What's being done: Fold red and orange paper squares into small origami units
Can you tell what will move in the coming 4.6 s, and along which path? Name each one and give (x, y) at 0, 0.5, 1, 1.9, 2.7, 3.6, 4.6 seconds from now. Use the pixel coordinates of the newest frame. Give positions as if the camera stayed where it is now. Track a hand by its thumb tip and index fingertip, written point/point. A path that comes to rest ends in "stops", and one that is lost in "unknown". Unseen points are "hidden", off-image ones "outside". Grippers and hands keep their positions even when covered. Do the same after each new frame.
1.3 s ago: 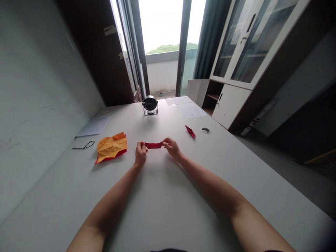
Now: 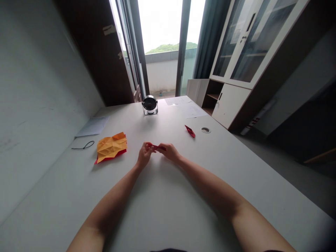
folded red origami unit: (156, 148) (154, 148) (153, 148) (151, 148) (154, 146) (153, 145) (184, 129)
left hand: (153, 147)/(152, 146) (155, 148)/(154, 152) (148, 144)/(151, 152) (152, 146)/(153, 153) (145, 143)/(146, 148) (145, 144)/(146, 146) (147, 145)/(148, 143)
right hand: (157, 150)/(159, 152) (156, 153)/(157, 155) (155, 155)/(156, 156) (156, 154)/(157, 156) (161, 145)/(162, 145) (161, 144)/(162, 143) (186, 133)/(187, 133)

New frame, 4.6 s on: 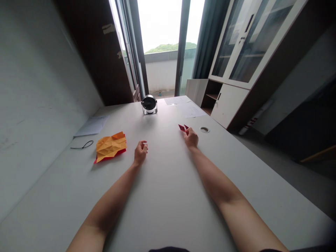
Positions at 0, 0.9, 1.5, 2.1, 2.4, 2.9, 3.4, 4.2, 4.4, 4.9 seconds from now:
orange origami paper: (110, 146) (110, 146) (108, 146) (114, 141) (139, 141) (153, 145) (155, 151) (154, 152) (153, 152) (157, 149)
left hand: (147, 144)/(147, 143) (149, 146)/(150, 145) (129, 146)/(127, 139) (124, 139)/(125, 135) (148, 145)/(151, 144) (153, 155)/(153, 147) (153, 150)/(152, 150) (151, 151)/(150, 144) (148, 150)/(147, 143) (154, 154)/(154, 146)
right hand: (186, 133)/(186, 133) (192, 134)/(192, 132) (185, 134)/(184, 134) (181, 136)/(179, 135) (180, 137)/(177, 136) (165, 143)/(162, 143) (159, 151)/(156, 147) (156, 154)/(153, 145) (158, 151)/(156, 144) (161, 148)/(160, 141)

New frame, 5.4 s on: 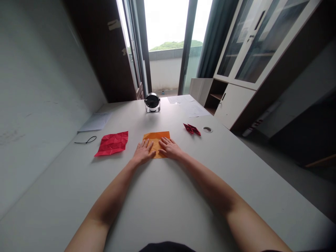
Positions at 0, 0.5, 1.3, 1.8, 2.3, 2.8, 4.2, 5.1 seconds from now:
left hand: (156, 151)/(153, 143) (149, 147)/(148, 142) (144, 141)/(146, 141) (151, 147)/(153, 145) (152, 149)/(151, 142) (150, 149)/(155, 150) (157, 153)/(161, 150) (156, 150)/(158, 148)
right hand: (159, 150)/(159, 141) (161, 151)/(160, 140) (166, 143)/(163, 142) (164, 150)/(160, 145) (162, 150)/(160, 143) (164, 145)/(163, 146) stops

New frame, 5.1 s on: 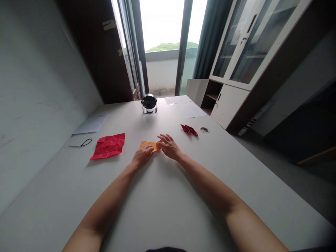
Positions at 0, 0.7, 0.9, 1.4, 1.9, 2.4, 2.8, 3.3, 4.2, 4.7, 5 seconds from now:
orange origami paper: (152, 146) (154, 144) (152, 144) (154, 148) (154, 148) (158, 155) (159, 150) (158, 149) (149, 143) (149, 146) (149, 147)
left hand: (154, 152)/(156, 150) (149, 147)/(152, 144) (148, 147)/(149, 141) (148, 146)/(147, 148) (150, 148)/(150, 143) (155, 152)/(154, 155) (150, 147)/(149, 152) (156, 148)/(158, 149) (148, 144)/(150, 146) (148, 144)/(149, 145) (145, 142)/(149, 142)
right hand: (163, 146)/(158, 145) (161, 145)/(160, 145) (161, 143)/(159, 142) (158, 148)/(161, 152) (158, 146)/(160, 149) (157, 147)/(160, 150) (163, 140)/(163, 144) (162, 139)/(162, 142) (156, 147)/(156, 150) (156, 147)/(155, 141) (154, 151)/(152, 145)

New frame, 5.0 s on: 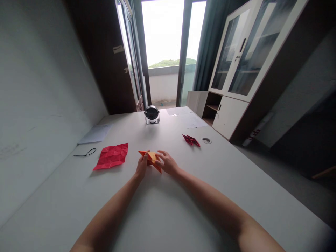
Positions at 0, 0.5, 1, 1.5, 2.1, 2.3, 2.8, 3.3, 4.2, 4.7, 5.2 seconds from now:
orange origami paper: (151, 157) (154, 156) (155, 161) (155, 160) (155, 160) (156, 162) (157, 158) (156, 159) (156, 167) (157, 166) (156, 162)
left hand: (147, 153)/(151, 152) (149, 153)/(152, 153) (154, 158)/(155, 154) (155, 158)/(155, 155) (155, 157)/(154, 158) (158, 160)/(155, 154) (153, 158)/(153, 153) (148, 160)/(153, 158) (154, 165)/(155, 164) (155, 164)/(156, 162) (156, 165)/(156, 157)
right hand: (156, 161)/(155, 155) (156, 162)/(156, 151) (156, 161)/(156, 159) (156, 165)/(157, 161) (159, 161)/(160, 160) (161, 158)/(160, 158) (166, 156)/(160, 152) (165, 159)/(160, 157) (159, 161)/(157, 161) (160, 162)/(156, 161) (162, 161)/(159, 161)

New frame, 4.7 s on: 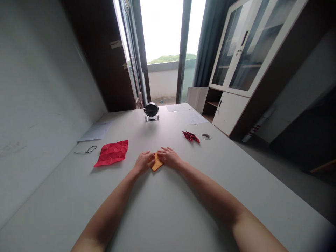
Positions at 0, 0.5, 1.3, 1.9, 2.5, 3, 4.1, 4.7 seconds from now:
right hand: (160, 159)/(156, 157) (162, 157)/(159, 158) (159, 159)/(158, 159) (162, 154)/(162, 157) (162, 155)/(162, 154) (161, 156)/(162, 154) (164, 152)/(165, 153) (162, 153)/(162, 155)

